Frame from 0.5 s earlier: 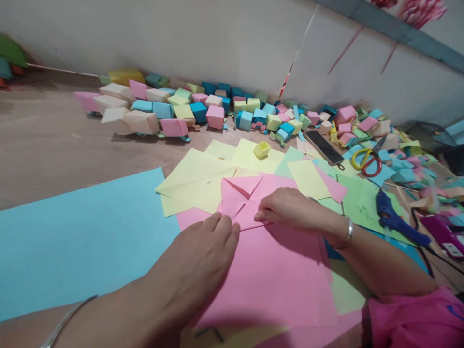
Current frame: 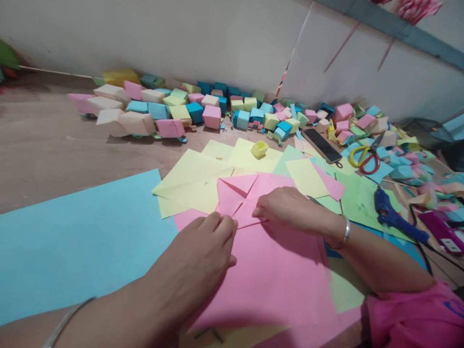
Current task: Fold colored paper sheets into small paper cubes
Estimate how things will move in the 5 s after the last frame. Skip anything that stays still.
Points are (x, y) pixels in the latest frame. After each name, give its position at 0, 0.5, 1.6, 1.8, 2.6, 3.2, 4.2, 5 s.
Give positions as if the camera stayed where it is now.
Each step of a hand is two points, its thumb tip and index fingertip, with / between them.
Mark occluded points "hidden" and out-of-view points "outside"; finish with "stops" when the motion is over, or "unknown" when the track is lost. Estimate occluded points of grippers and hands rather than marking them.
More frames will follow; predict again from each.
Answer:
left hand: (229, 255)/(226, 243) (230, 253)/(234, 231) (228, 253)/(230, 233) (230, 253)/(233, 230) (239, 245)/(245, 228) (237, 239)/(226, 234) (231, 253)/(232, 235) (236, 250)/(237, 239)
right hand: (257, 211)/(272, 217) (254, 211)/(269, 216) (266, 218)/(276, 209) (273, 219)/(279, 209) (284, 187)/(283, 199) (280, 199)/(283, 211) (252, 200)/(254, 202) (251, 200)/(257, 200)

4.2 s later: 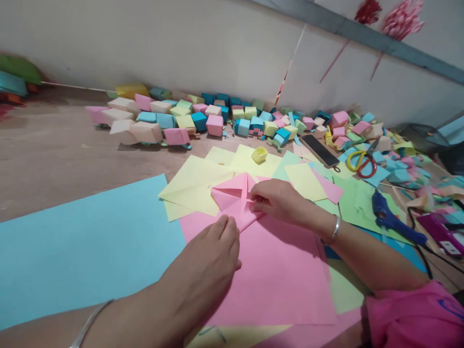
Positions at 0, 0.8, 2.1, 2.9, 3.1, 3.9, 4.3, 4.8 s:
left hand: (233, 254)/(234, 237) (239, 251)/(240, 240) (238, 251)/(246, 226) (237, 250)/(244, 226) (237, 250)/(245, 226) (241, 236)/(236, 243) (229, 219)/(230, 229) (222, 200)/(217, 212)
right hand: (253, 203)/(255, 204) (252, 203)/(258, 203) (279, 234)/(267, 225) (273, 247)/(263, 237) (272, 250)/(263, 240) (267, 215)/(255, 203) (261, 217)/(257, 224) (252, 205)/(247, 196)

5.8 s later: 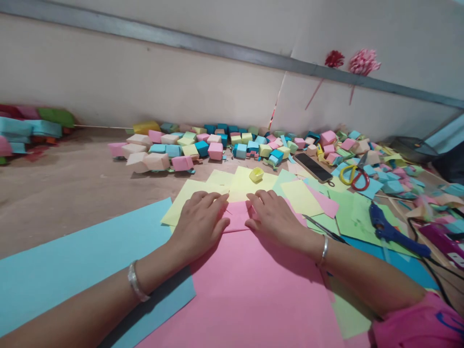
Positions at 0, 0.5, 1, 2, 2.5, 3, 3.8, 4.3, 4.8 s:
folded pink paper: (237, 217) (238, 219) (236, 201) (236, 205) (217, 209) (232, 226) (244, 219) (245, 223) (245, 213)
left hand: (226, 217)/(230, 199) (225, 221)/(236, 204) (230, 206)/(226, 202) (216, 201)/(221, 195) (229, 210)/(235, 201) (228, 226)/(238, 212) (241, 234)/(247, 237) (241, 236)/(246, 242) (236, 216)/(240, 225)
right hand: (250, 219)/(249, 205) (247, 222)/(245, 184) (247, 208)/(251, 208) (255, 210)/(248, 202) (239, 233)/(226, 236) (250, 225)/(238, 224) (262, 209)/(264, 214) (260, 211)/(261, 216) (267, 196)/(266, 189)

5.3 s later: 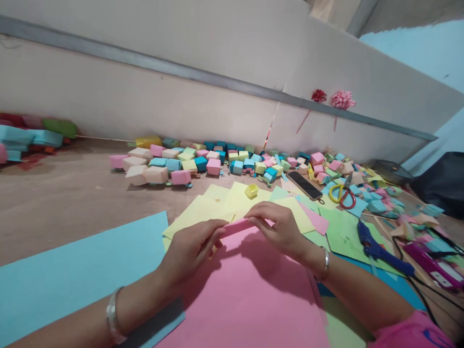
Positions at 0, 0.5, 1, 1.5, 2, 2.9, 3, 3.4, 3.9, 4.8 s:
folded pink paper: (236, 228) (233, 230) (235, 236) (237, 230) (238, 234) (233, 238) (227, 256) (231, 264) (235, 274) (214, 216)
left hand: (223, 230)/(229, 229) (230, 233)/(226, 223) (235, 242)/(239, 243) (225, 230)/(229, 235) (227, 236)/(234, 238) (228, 237)/(232, 242) (229, 236)/(227, 247) (234, 235)/(233, 239) (237, 238)/(232, 250) (202, 196)/(199, 205)
right hand: (250, 219)/(245, 222) (251, 219)/(246, 225) (242, 234)/(237, 240) (243, 230)/(251, 235) (235, 244)/(238, 241) (238, 239)/(239, 245) (241, 236)/(239, 246) (234, 246)/(250, 259) (228, 258)/(252, 266) (241, 224)/(241, 234)

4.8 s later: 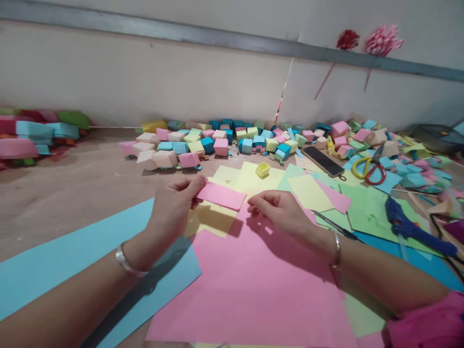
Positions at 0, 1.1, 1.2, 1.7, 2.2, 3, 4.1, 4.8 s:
folded pink paper: (221, 196) (241, 224) (240, 225) (242, 218) (246, 209) (240, 226) (248, 214) (233, 218)
left hand: (207, 176)/(205, 186) (240, 221)/(239, 226) (238, 219)/(237, 228) (232, 213)/(230, 225) (241, 211)/(235, 219) (247, 224)/(234, 266) (252, 228)/(260, 235) (244, 224)/(245, 215)
right hand: (250, 203)/(250, 213) (241, 222)/(247, 225) (249, 216)/(252, 224) (256, 211)/(256, 214) (248, 213)/(250, 216) (248, 217)/(256, 236) (252, 216)/(242, 189) (248, 215)/(238, 206)

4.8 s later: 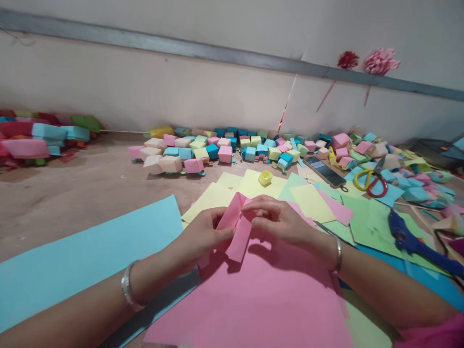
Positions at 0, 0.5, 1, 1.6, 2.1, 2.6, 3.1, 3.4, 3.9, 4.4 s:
folded pink paper: (236, 226) (242, 225) (243, 235) (244, 238) (246, 236) (245, 234) stops
left hand: (247, 233)/(248, 224) (246, 230)/(243, 220) (222, 222)/(224, 230) (242, 271)/(232, 258) (235, 259)/(239, 256) (224, 258)/(232, 263) (229, 250)/(230, 263) (233, 237)/(229, 247) (230, 235)/(224, 245) (231, 235)/(221, 245)
right hand: (251, 223)/(242, 214) (266, 222)/(249, 203) (265, 227)/(256, 225) (256, 233)/(259, 245) (263, 243)/(263, 246) (262, 257)/(264, 261) (264, 240)/(262, 249) (263, 234)/(267, 243) (260, 230)/(263, 234) (260, 230)/(265, 235)

